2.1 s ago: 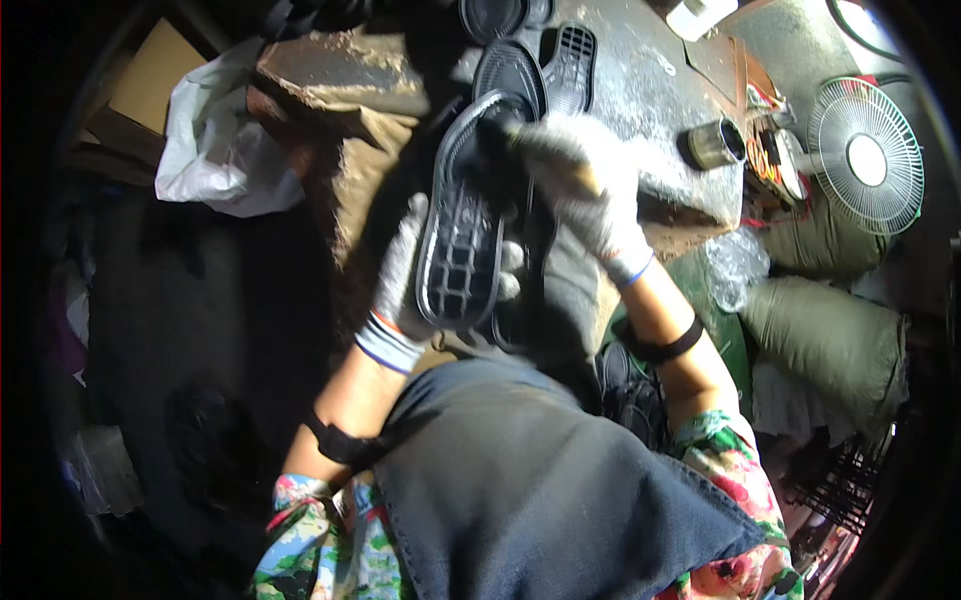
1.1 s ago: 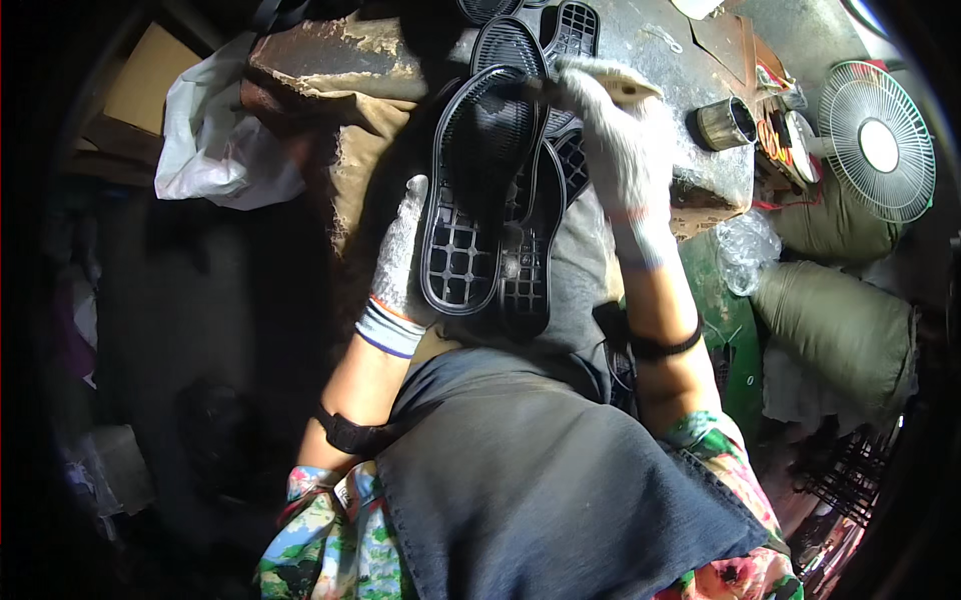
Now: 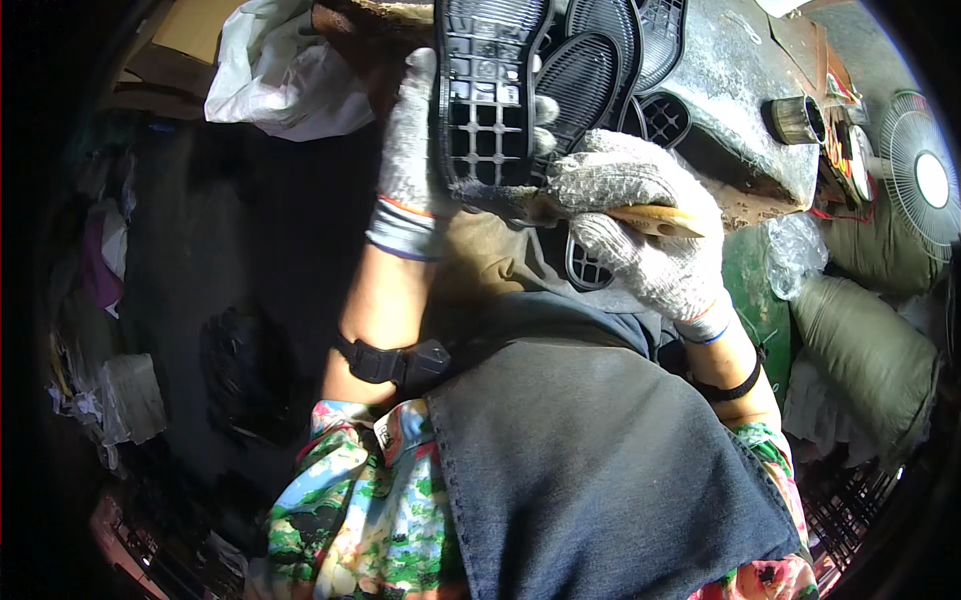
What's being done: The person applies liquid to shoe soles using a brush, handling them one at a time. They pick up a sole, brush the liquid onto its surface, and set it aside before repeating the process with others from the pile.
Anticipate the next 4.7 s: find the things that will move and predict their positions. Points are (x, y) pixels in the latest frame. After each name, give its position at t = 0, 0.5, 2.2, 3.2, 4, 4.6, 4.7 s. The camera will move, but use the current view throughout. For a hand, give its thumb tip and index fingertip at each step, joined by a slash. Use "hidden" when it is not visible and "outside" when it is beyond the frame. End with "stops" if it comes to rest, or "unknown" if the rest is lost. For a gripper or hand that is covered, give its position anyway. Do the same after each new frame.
wooden-handled brush: (608, 214) (584, 156) (843, 113) (822, 58) (686, 161) (725, 73) (715, 56)
black rubber shoe sole: (490, 93) (455, 82) hidden hidden hidden hidden hidden
black rubber shoe sole: (571, 93) (571, 93) (558, 115) outside (605, 50) (589, 102) (582, 114)
left hand: (408, 59)/(527, 64) (384, 65)/(473, 69) (527, 172)/(499, 112) outside/(648, 11) (606, 128)/(624, 62) (513, 85)/(559, 123) (503, 93)/(574, 141)
right hand: (576, 219)/(575, 185) (549, 168)/(543, 144) (846, 118)/(850, 105) (807, 77)/(820, 66) (672, 166)/(667, 132) (714, 70)/(712, 53) (702, 56)/(701, 42)

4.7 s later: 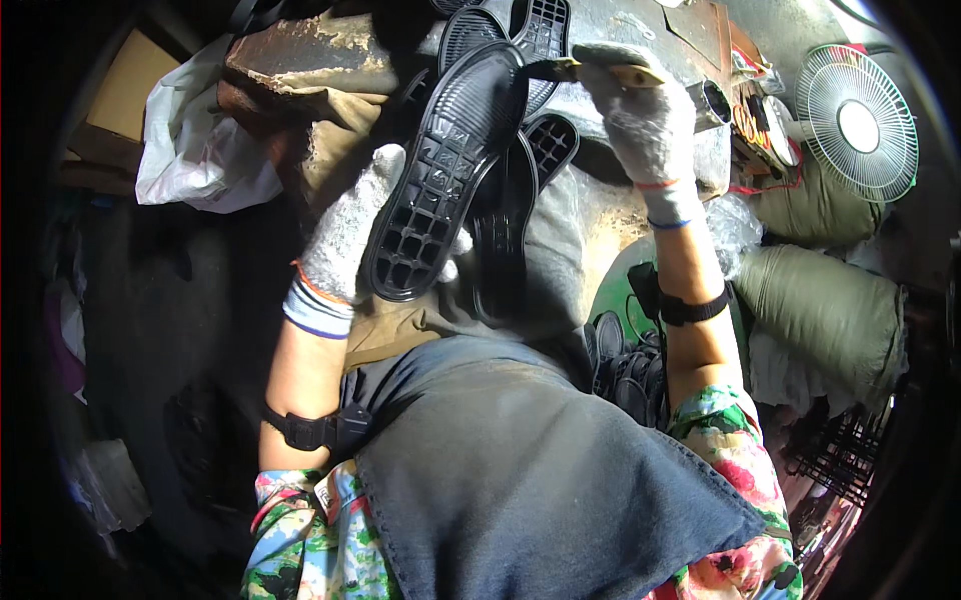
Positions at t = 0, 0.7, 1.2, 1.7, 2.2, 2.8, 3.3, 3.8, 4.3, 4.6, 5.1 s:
wooden-handled brush: (595, 70) (551, 86) (531, 92) (500, 105) (465, 246) (425, 186) (470, 92) (535, 77) (763, 110) (728, 107) (783, 103)
black rubber shoe sole: (446, 169) (457, 192) (453, 199) (436, 184) (342, 163) (325, 151) (359, 159) (293, 261) hidden hidden hidden
black rubber shoe sole: (467, 36) (467, 36) (467, 36) (467, 36) (467, 36) (467, 36) (467, 36) (467, 36) (467, 36) (490, 103) (498, 47)
left hand: (384, 157)/(463, 187) (396, 181)/(480, 198) (398, 188)/(471, 199) (375, 174)/(441, 153) (280, 142)/(363, 131) (261, 156)/(323, 136) (291, 203)/(344, 181) (232, 301)/(311, 299) (339, 209)/(326, 169) (487, 170)/(444, 133) (411, 60)/(530, 64)
right hand: (580, 73)/(580, 58) (525, 90)/(533, 83) (510, 95)/(509, 82) (475, 115)/(473, 94) (460, 261)/(452, 233) (400, 203)/(389, 181) (446, 102)/(452, 80) (503, 81)/(515, 53) (762, 103)/(766, 97) (721, 110)/(732, 112) (779, 114)/(785, 100)

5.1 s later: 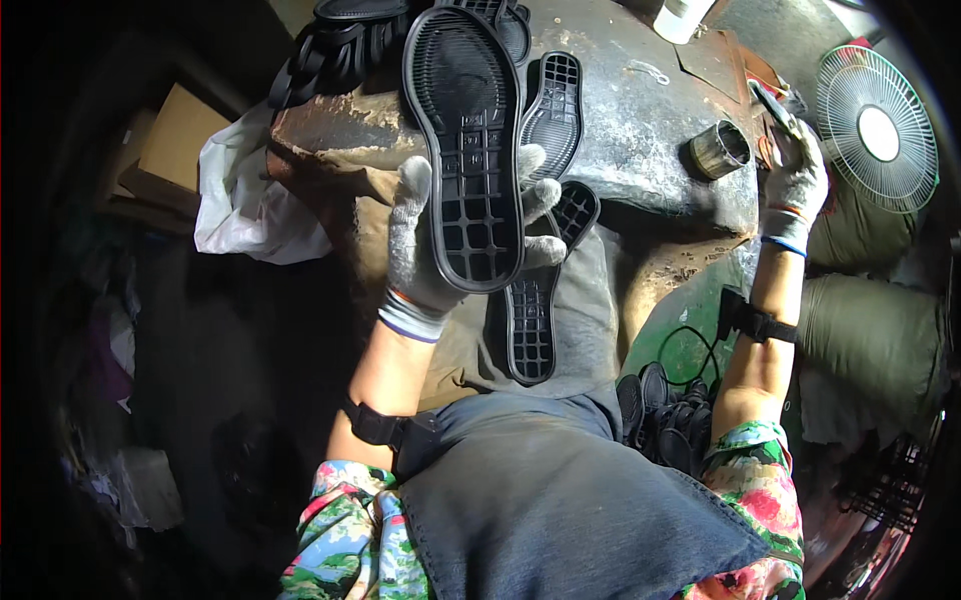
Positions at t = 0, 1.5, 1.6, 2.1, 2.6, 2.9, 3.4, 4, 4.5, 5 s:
wooden-handled brush: (784, 120) (611, 159) (614, 151) (565, 184) (551, 183) (507, 258) (498, 286) (458, 128) (717, 112) (759, 150)
black rubber shoe sole: (468, 150) (495, 251) (507, 266) (495, 284) (486, 281) (442, 251) (357, 192) (385, 288) hidden hidden
left hand: (408, 161)/(513, 148) (462, 255)/(498, 248) (452, 242)/(512, 270) (452, 264)/(512, 290) (443, 266)/(502, 291) (417, 256)/(471, 254) (315, 202)/(400, 184) (341, 309)/(401, 303) (244, 402)/(254, 360) (503, 321)/(495, 327)
right hand: (782, 133)/(786, 116) (599, 161)/(598, 151) (596, 154)/(595, 145) (546, 190)/(550, 183) (534, 189)/(536, 178) (494, 269)/(494, 238) (489, 293)/(488, 270) (440, 137)/(445, 117) (719, 117)/(714, 93) (743, 141)/(747, 137)

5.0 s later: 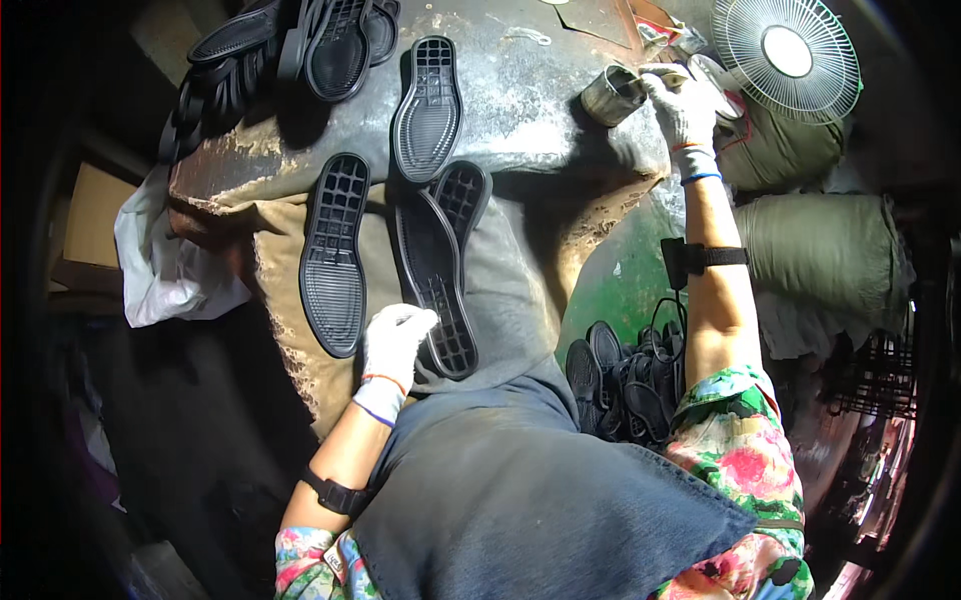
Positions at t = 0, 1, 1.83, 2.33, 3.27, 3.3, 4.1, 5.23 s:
wooden-handled brush: (661, 81) (678, 49) (458, 120) (458, 198) (467, 144) (457, 156) (449, 136) (411, 270)
black rubber shoe sole: (435, 285) (319, 208) (366, 165) (356, 162) (411, 225) (408, 227) (394, 231) (271, 237)
left hand: (429, 317)/(423, 325) (284, 244)/(340, 212) (340, 187)/(420, 178) (368, 185)/(354, 123) (365, 227)/(439, 215) (365, 228)/(439, 218) (364, 227)/(430, 223) (230, 220)/(305, 192)
right hand: (641, 76)/(645, 71) (707, 63)/(697, 52) (451, 128)/(442, 109) (448, 214)/(438, 184) (450, 156)/(443, 140) (442, 163)/(435, 147) (440, 144)/(438, 131) (406, 277)/(400, 246)

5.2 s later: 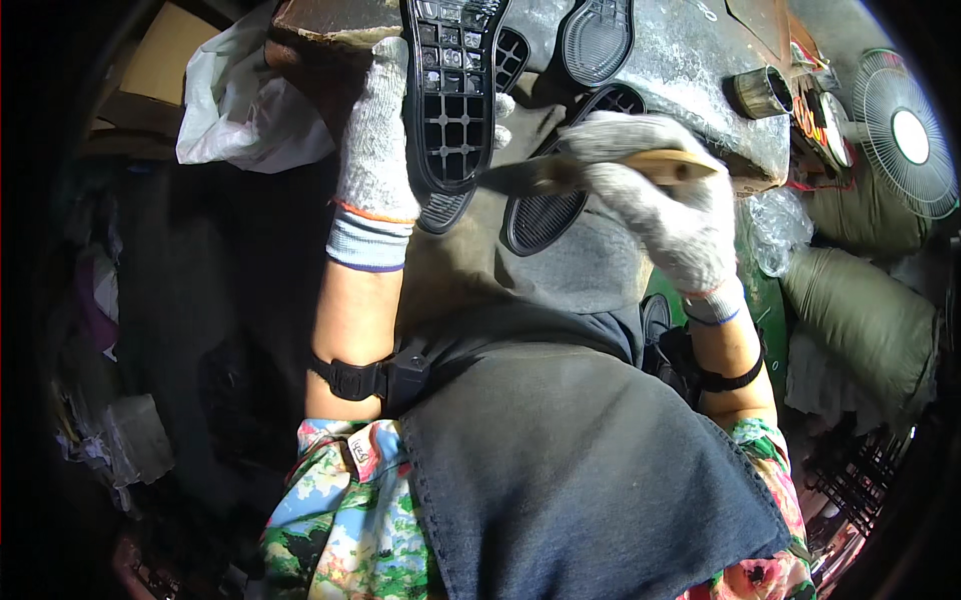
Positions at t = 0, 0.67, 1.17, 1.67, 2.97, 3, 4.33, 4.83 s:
wooden-handled brush: (595, 171) (633, 46) (595, 40) (746, 46) (782, 33) (763, 19) (708, 49) (655, 52)
black rubber shoe sole: (453, 75) (484, 104) (425, 173) hidden hidden hidden hidden hidden
black rubber shoe sole: (500, 82) (500, 82) (500, 82) (500, 82) outside (618, 6) (595, 105) (584, 131)
left hand: (373, 52)/(476, 52) (387, 121)/(485, 137) (376, 193)/(438, 205) (230, 259)/(224, 224) (520, 0)/(619, 19) (532, 3)/(641, 27) (536, 76)/(592, 115) (530, 107)/(594, 134)
right hand: (590, 176)/(589, 143) (609, 47)/(611, 32) (583, 46)/(574, 22) (756, 65)/(760, 43) (797, 60)/(795, 43) (775, 42)/(775, 25) (695, 50)/(690, 41) (634, 53)/(635, 48)

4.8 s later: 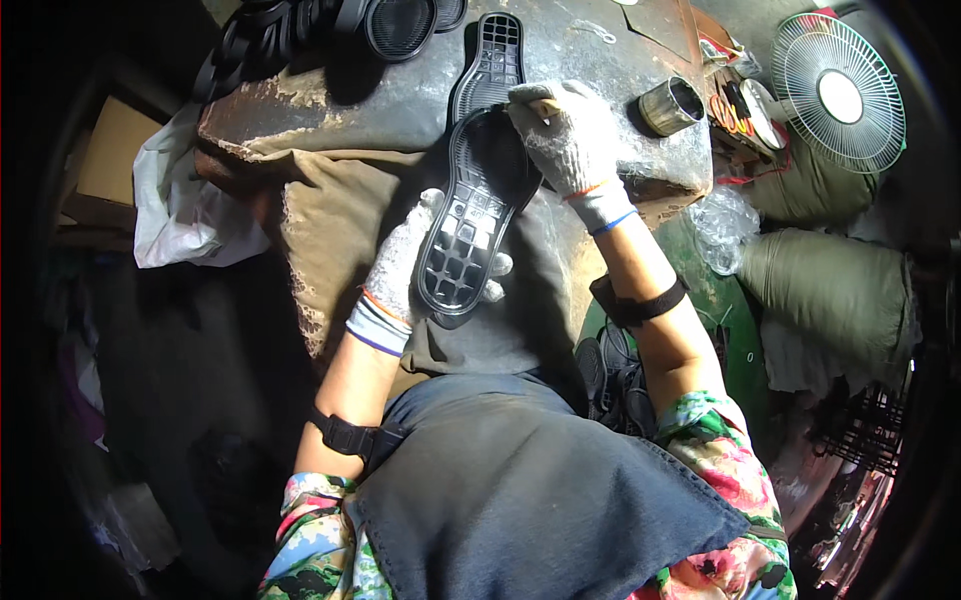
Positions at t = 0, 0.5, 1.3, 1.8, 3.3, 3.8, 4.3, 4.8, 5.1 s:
wooden-handled brush: (538, 106) (556, 92) (478, 275) (473, 253) hidden (523, 63) (732, 113) (710, 110) (736, 91)
black rubber shoe sole: (475, 210) (475, 204) (418, 169) (363, 157) (211, 456) hidden hidden hidden hidden
black rubber shoe sole: (462, 265) (462, 265) (462, 265) (462, 265) (462, 265) (462, 265) (463, 257) (528, 138) (555, 114)
left hand: (426, 193)/(490, 206) (417, 196)/(473, 211) (369, 163)/(453, 158) (305, 158)/(388, 152) (205, 469)/(214, 440) (341, 239)/(358, 215) (498, 227)/(504, 221) (493, 154)/(496, 132) (488, 107)/(576, 131)
right hand: (517, 114)/(518, 107) (529, 99)/(527, 96) (477, 284)/(469, 258) (457, 270)/(448, 242) (515, 80)/(494, 39) (579, 88)/(580, 61) (722, 108)/(723, 101) (707, 108)/(707, 101) (727, 105)/(737, 82)

